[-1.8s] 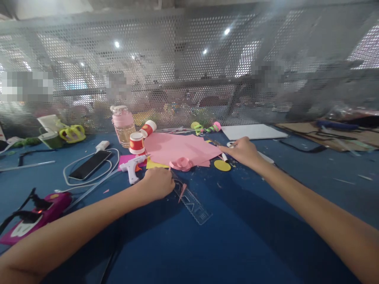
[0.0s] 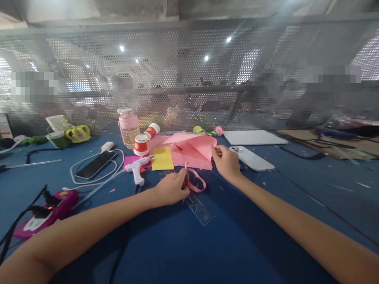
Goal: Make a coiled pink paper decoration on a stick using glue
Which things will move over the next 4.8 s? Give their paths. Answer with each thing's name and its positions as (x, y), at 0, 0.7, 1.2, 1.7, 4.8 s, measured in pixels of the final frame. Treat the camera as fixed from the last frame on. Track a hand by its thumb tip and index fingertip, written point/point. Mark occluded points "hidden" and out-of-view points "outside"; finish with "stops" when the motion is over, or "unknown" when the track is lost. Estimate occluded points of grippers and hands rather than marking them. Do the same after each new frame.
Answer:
large pink paper sheet: (192, 144) (198, 134) (196, 133) (195, 133) (185, 150)
white hot glue gun: (137, 169) (137, 169) (137, 175) (129, 174) (124, 169)
straight narrow pink paper strip: (186, 167) (187, 167) (186, 177) stops
left hand: (184, 187)/(188, 182) (188, 188)/(188, 177) (150, 168)/(142, 161) (141, 172)/(135, 166) (143, 143)/(147, 144)
right hand: (212, 147)/(210, 152) (212, 151)/(210, 151) (211, 153)/(208, 151) (211, 153)/(208, 154) (203, 160)/(198, 156)

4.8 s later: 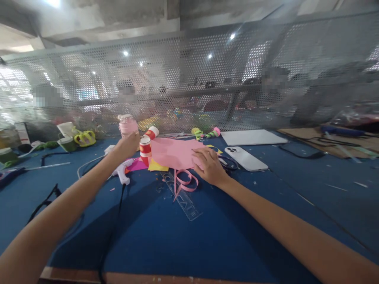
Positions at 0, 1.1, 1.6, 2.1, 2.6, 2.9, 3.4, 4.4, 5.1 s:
curled pink paper strip: (188, 181) (181, 178) (178, 179) (183, 183) stops
straight narrow pink paper strip: (176, 181) (180, 176) (182, 173) (180, 173) (177, 175) (178, 166) (180, 163) (183, 159) (182, 163)
thin yellow stick with pink paper coil: hidden (156, 166) (166, 166) stops
left hand: (141, 146)/(145, 147) (159, 155)/(160, 160) (168, 160)/(171, 162) (173, 165)/(177, 167) (174, 167)/(177, 167) (170, 162)/(173, 163) (171, 160)/(172, 163) (172, 162)/(173, 165) (174, 164)/(173, 166)
right hand: (195, 162)/(191, 158) (185, 180)/(185, 185) (183, 173)/(187, 184) (183, 175)/(186, 185) (177, 179)/(181, 186) (178, 176)/(180, 183) (180, 173)/(181, 181) (181, 171)/(185, 175) (179, 175)/(186, 178)

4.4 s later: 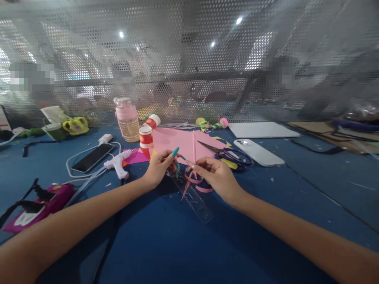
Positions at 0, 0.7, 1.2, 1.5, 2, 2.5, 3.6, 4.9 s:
straight narrow pink paper strip: (194, 150) (192, 155) (216, 141) (222, 144) (217, 149) (216, 153) (193, 204) hidden
thin yellow stick with pink paper coil: (174, 161) (172, 160) (176, 159) (178, 161) (179, 162) (178, 161) (175, 159) (172, 131)
left hand: (179, 153)/(178, 157) (181, 156)/(179, 158) (184, 162)/(182, 158) (184, 167)/(183, 160) (184, 168)/(182, 160) (183, 166)/(182, 159) (180, 163)/(180, 156) (178, 138)/(178, 125)
right hand: (190, 165)/(194, 170) (188, 169)/(194, 173) (200, 154)/(201, 157) (203, 151)/(207, 153) (198, 156)/(198, 155) (196, 158)/(194, 159) (188, 182)/(178, 181) unknown

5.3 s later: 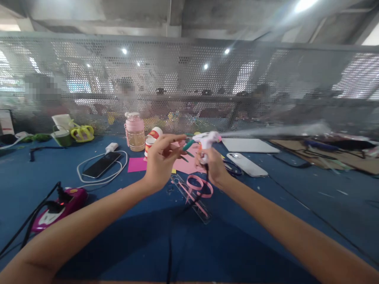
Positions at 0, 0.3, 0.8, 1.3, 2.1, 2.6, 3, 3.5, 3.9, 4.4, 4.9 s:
white hot glue gun: (207, 143) (225, 163) (222, 166) (219, 172) (217, 173) stops
thin yellow stick with pink paper coil: (181, 145) (176, 165) (178, 167) (182, 170) stops
left hand: (186, 148)/(187, 138) (181, 165)/(181, 158) (185, 170)/(183, 164) (187, 174)/(186, 167) (188, 176)/(188, 169) (189, 176)/(188, 169) (187, 176)/(187, 169) stops
right hand: (198, 145)/(198, 156) (228, 161)/(218, 168) (221, 172)/(211, 176) (213, 180)/(214, 192) (210, 181)/(214, 195) (210, 181)/(217, 197) (209, 181)/(214, 195) (208, 182)/(214, 194) (208, 182)/(210, 192) (209, 182)/(204, 186) (210, 183)/(202, 182)

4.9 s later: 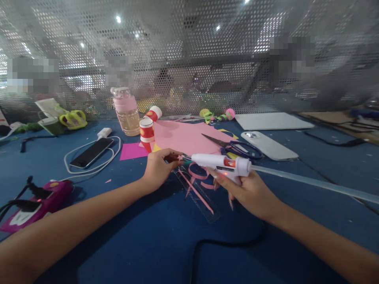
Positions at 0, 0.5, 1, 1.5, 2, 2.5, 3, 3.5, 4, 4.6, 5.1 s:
white hot glue gun: (226, 166) (209, 168) (107, 161) (121, 153) stops
straight narrow pink paper strip: (197, 193) (197, 193) (197, 193) (197, 193) (185, 183) (194, 180) (205, 169) (215, 157) (207, 171) (206, 185) (200, 182)
thin yellow stick with pink paper coil: (179, 158) hidden hidden hidden (165, 155) (160, 149) (164, 152) (167, 153) (166, 154) (171, 157) (173, 158)
left hand: (182, 163)/(182, 155) (145, 124)/(147, 126) (131, 116)/(130, 115) (149, 127)/(148, 126) (175, 156)/(172, 153) (172, 148)/(166, 148) (175, 152)/(171, 149) (177, 155)/(173, 151) (178, 156)/(173, 151) (183, 163)/(178, 157) (183, 165)/(180, 158)
right hand: (213, 174)/(204, 171) (214, 176)/(212, 175) (131, 157)/(129, 157) (147, 165)/(150, 159) (183, 190)/(189, 188) (201, 191)/(201, 191) (199, 164)/(206, 174) (208, 154)/(212, 163) (207, 169)/(196, 158) (194, 176)/(203, 164) (192, 177)/(193, 173)

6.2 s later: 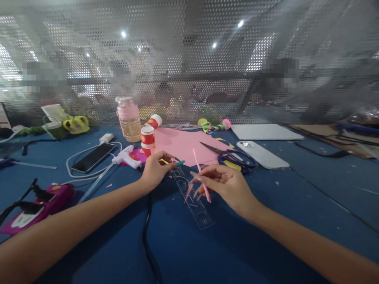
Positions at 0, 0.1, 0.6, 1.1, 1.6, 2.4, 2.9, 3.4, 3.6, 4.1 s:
straight narrow pink paper strip: (202, 176) (201, 177) (201, 176) (199, 181) (192, 182) stops
right hand: (197, 178)/(199, 177) (195, 182)/(198, 173) (196, 177)/(202, 156) (191, 186)/(196, 180) (185, 191)/(194, 188) (187, 187)/(193, 188) stops

